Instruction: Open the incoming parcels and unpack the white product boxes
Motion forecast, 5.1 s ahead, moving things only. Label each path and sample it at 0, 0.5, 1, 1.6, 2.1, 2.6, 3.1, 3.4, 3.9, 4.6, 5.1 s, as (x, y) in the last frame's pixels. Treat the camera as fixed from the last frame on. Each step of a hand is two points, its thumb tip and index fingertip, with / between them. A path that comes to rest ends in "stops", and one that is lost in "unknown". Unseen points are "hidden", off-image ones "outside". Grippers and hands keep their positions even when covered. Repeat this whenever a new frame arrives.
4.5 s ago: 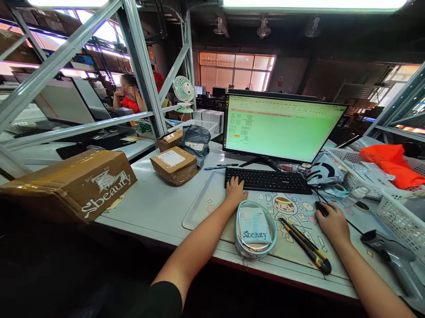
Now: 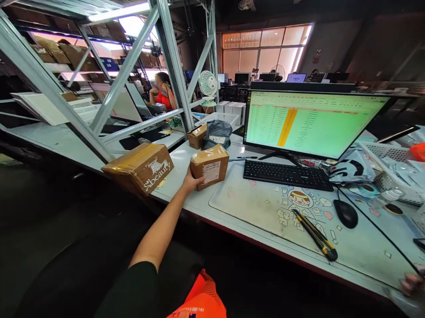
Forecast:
small brown cardboard parcel: (210, 167) (251, 186) (220, 192) (229, 188) (227, 188) (228, 189) (225, 187) (226, 187) (230, 191) (239, 199) (237, 198)
yellow and black utility knife: (315, 235) (315, 235) (315, 235) (315, 235) (308, 224) (277, 222) (249, 210) (249, 206) (273, 213) (294, 226) (252, 233)
left hand: (206, 175)/(193, 160) (244, 196)/(229, 175) (218, 196)/(227, 175) (226, 207)/(236, 184) (227, 199)/(228, 190) (226, 201)/(230, 189) (226, 199)/(231, 189) (226, 198)/(230, 190) (224, 200)/(231, 194) (224, 183)/(226, 175) (245, 231)/(239, 206)

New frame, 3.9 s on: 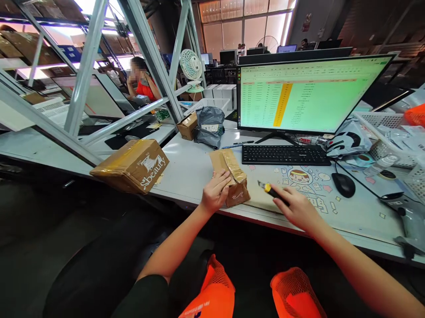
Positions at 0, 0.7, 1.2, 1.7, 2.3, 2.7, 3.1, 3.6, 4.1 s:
small brown cardboard parcel: (230, 178) (241, 185) (239, 184) (236, 183) (241, 187) (253, 196) (253, 193) (257, 192) (254, 187)
yellow and black utility knife: (275, 193) (297, 204) (258, 216) (275, 204) (280, 208) (288, 192) (300, 193) (333, 226) (307, 194)
left hand: (226, 187)/(232, 181) (223, 170)/(224, 163) (249, 214)/(241, 191) (243, 205)/(239, 192) (237, 190)/(237, 169) (252, 198)/(252, 180) (253, 178)/(252, 177) (253, 174)/(253, 174) (278, 186)/(270, 187)
right hand: (278, 196)/(272, 183) (294, 209)/(288, 194) (263, 226)/(255, 208) (276, 209)/(271, 194) (280, 211)/(272, 197) (288, 196)/(288, 199) (279, 185)/(289, 193) (306, 223)/(322, 231) (305, 189)/(302, 187)

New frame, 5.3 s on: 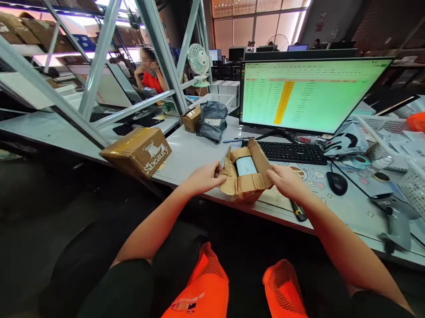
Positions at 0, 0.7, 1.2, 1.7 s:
small brown cardboard parcel: (246, 175) (243, 173) (237, 175) (231, 176)
left hand: (225, 180)/(222, 174) (243, 157)/(238, 151) unknown
right hand: (266, 172)/(266, 179) (244, 185)/(235, 175) (251, 198)/(259, 182) (237, 193)/(249, 172)

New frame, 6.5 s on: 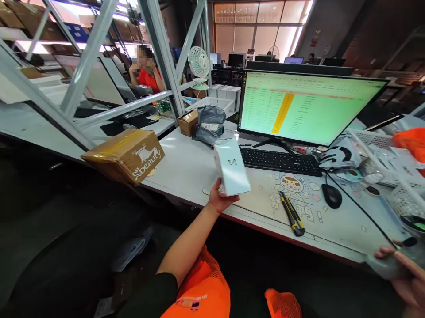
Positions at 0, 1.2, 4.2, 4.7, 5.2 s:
large parcel with yellow tape: (126, 155) (126, 155) (206, 183) (199, 186) (209, 180)
gray barcode scanner: (395, 261) (388, 239) (312, 243) (313, 227) (301, 242)
white product box: (231, 166) (186, 204) hidden hidden hidden
left hand: (222, 175)/(234, 175) (178, 210)/(177, 205) (179, 155)/(172, 163) (172, 164)/(166, 170) (179, 163)/(177, 172)
right hand: (391, 245)/(383, 229) (303, 179)/(309, 179) (297, 254)/(300, 246) (304, 235)/(303, 229) (289, 251)/(287, 230)

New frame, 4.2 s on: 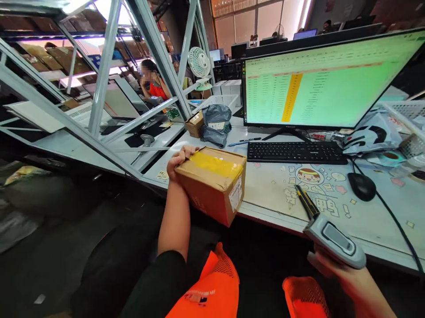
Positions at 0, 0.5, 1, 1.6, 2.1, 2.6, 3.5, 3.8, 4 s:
large parcel with yellow tape: (212, 183) (209, 186) (217, 178) (218, 179) (218, 180) (214, 177) (213, 179) (205, 171) (224, 174)
gray barcode scanner: (335, 242) (334, 225) (319, 242) (310, 236) (407, 225) outside stops
yellow and black utility knife: (307, 203) (307, 203) (307, 203) (307, 203) (307, 203) (307, 203) (307, 201) (310, 207) (334, 210)
left hand: (181, 159)/(178, 167) (177, 169)/(173, 174) (183, 167)/(183, 175) (183, 169)/(182, 176) (185, 179)/(186, 176) (175, 175)/(179, 174) (187, 169)/(184, 167) (185, 147)/(176, 153) (205, 158)/(198, 165)
right hand: (318, 255)/(322, 245) (324, 233)/(323, 226) (304, 252)/(302, 229) (293, 246)/(290, 220) (388, 211)/(399, 223) unknown

